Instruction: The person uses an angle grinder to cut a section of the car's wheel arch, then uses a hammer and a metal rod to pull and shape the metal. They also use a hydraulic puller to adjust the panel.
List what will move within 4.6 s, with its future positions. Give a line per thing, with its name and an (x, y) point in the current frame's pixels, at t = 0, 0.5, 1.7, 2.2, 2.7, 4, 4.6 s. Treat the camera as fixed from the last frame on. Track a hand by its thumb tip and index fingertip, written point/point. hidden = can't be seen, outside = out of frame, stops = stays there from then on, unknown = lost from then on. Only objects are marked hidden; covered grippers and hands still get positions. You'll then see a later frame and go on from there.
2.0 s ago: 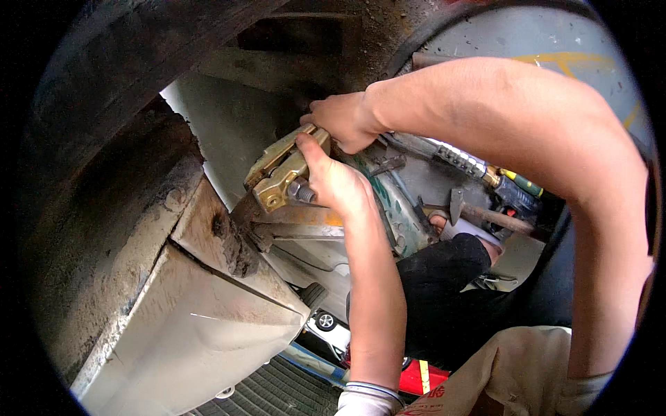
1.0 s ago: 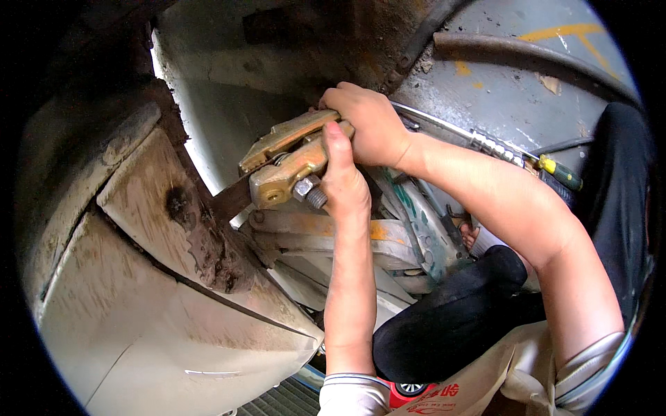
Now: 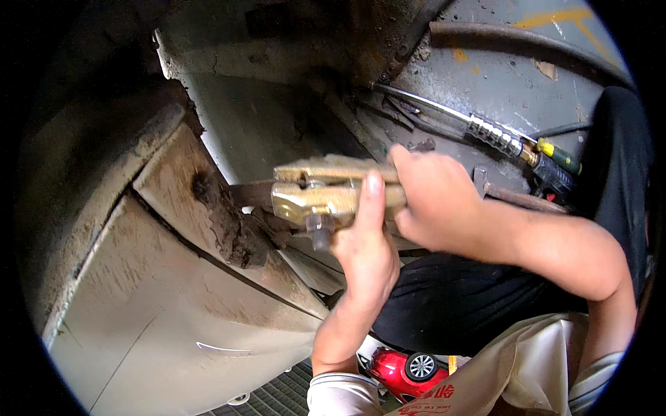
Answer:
gold pull clamp with ring: (333, 192) (273, 137) (321, 151) (321, 139) (314, 156) (290, 113) (281, 115)
left hand: (371, 179)/(354, 162) (306, 90)/(287, 99) (367, 107)/(361, 103) (360, 84)/(355, 88) (366, 109)/(361, 106) (341, 66)/(338, 52) (319, 63)/(326, 52)
right hand: (406, 192)/(402, 170) (303, 105)/(280, 83) (357, 137)/(357, 119) (352, 126)/(352, 106) (350, 134)/(353, 119) (462, 150)/(451, 134) (526, 176)/(519, 154)

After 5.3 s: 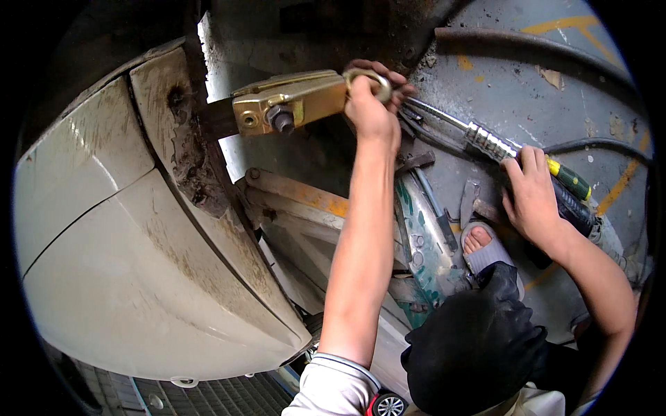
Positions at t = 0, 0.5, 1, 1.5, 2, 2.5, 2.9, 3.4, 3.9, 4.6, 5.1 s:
black and orange angle grinder: hidden hidden hidden hidden (582, 350) hidden (459, 113) (447, 159) (338, 196) (293, 204) (292, 203)
left hand: (368, 79)/(364, 64) (384, 75)/(386, 72) (457, 210)/(448, 203) (512, 187)/(514, 178) (577, 154)/(575, 140) (563, 306)/(590, 265) (483, 306)/(407, 154) (441, 280)/(426, 222) (377, 299)/(316, 249) (336, 272)/(275, 219) (334, 271)/(274, 220)
right hand: (516, 191)/(510, 166) (532, 200)/(529, 173) (518, 234)/(519, 219) unknown

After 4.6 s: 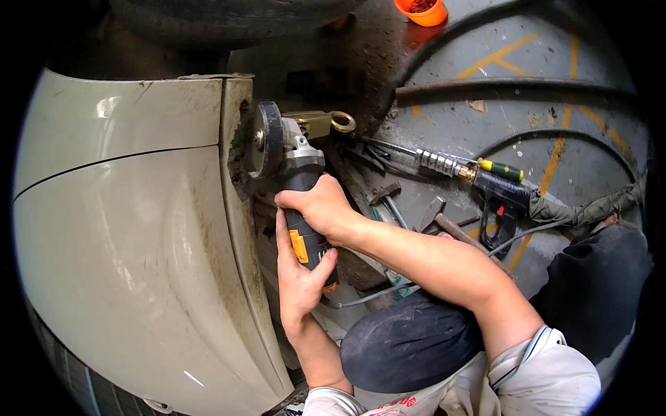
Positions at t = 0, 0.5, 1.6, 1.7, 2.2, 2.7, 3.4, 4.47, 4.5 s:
left hand: (333, 251)/(284, 208) (331, 250)/(283, 209) (324, 255)/(279, 225) (325, 253)/(280, 226) (329, 251)/(282, 226) (328, 248)/(282, 225) (324, 251)/(278, 228) (341, 256)/(289, 226) (341, 255)/(288, 226)

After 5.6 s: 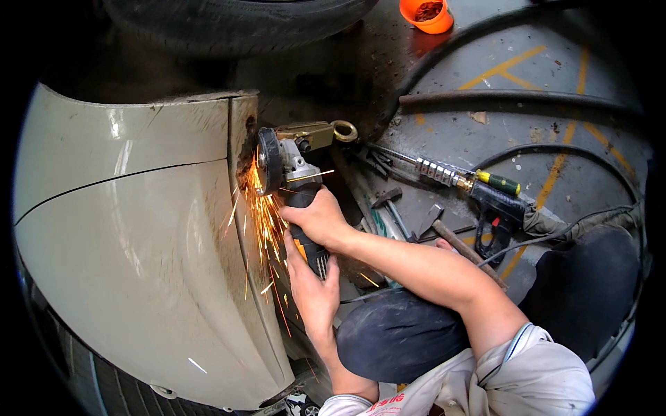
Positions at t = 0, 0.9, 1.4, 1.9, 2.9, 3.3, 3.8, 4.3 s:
black and orange angle grinder: (302, 200) (287, 206) (301, 215) (299, 212) (281, 196) (341, 169) (433, 122) (562, 45)
left hand: (330, 256)/(286, 233) (312, 258)/(285, 241) (332, 275)/(285, 249) (329, 268)/(283, 244) (312, 240)/(285, 217) (342, 264)/(336, 222) (429, 230)/(445, 194) (459, 270)/(461, 250)
right hand: (286, 210)/(296, 203) (300, 212)/(323, 198) (287, 228)/(295, 219) (283, 226)/(294, 215) (277, 214)/(294, 198) (318, 181)/(329, 186) (411, 118)/(420, 128) (560, 53)/(548, 22)

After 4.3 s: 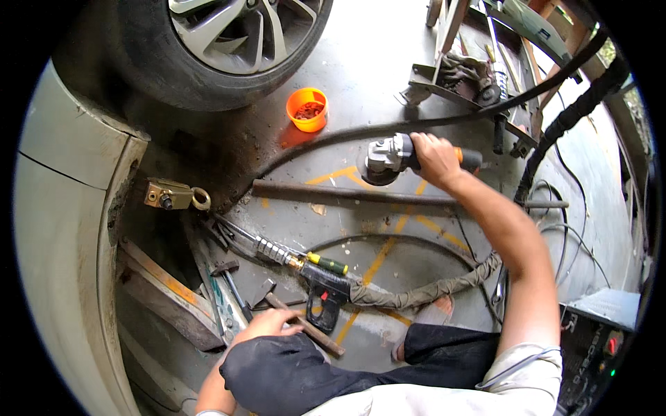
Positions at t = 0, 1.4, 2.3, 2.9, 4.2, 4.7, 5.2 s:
gold pull clamp with ring: (172, 194) (175, 200) (169, 210) (174, 211) (169, 209) (169, 218) (170, 207)
black and orange angle grinder: (416, 155) (368, 155) stops
left hand: (300, 325)/(299, 310) (178, 194)/(172, 189) (196, 198)/(194, 201) (202, 206)/(206, 210) (190, 199)/(166, 183) (185, 198)/(176, 193) (186, 193)/(171, 191)
right hand: (413, 161)/(412, 138) (190, 217)/(195, 196) (190, 212)/(196, 202) (197, 217)/(200, 205) (201, 214)/(197, 205) (203, 225)/(199, 218) (200, 218)/(195, 202)

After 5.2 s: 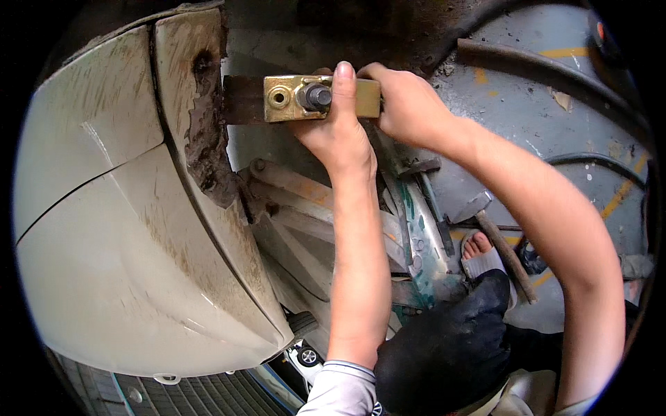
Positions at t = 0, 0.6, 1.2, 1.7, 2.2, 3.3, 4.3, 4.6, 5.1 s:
gold pull clamp with ring: (319, 98) (319, 101) (303, 103) (311, 88) (314, 89) (308, 74) (324, 119) (346, 107) (328, 124)
left hand: (345, 72)/(313, 76) (345, 87)/(300, 72) (331, 69)/(307, 77) (345, 57)/(291, 74) (352, 67)/(301, 72) (339, 52)/(276, 82) (346, 98)/(317, 85) (309, 80)/(315, 77) (374, 96)/(374, 94)
right hand: (378, 105)/(365, 82) (366, 104)/(359, 85) (348, 114)/(327, 79) (370, 125)/(361, 116) (352, 102)/(347, 86) (340, 85)/(337, 74) (402, 140)/(396, 107) (404, 156)/(390, 127) (411, 152)/(410, 99)

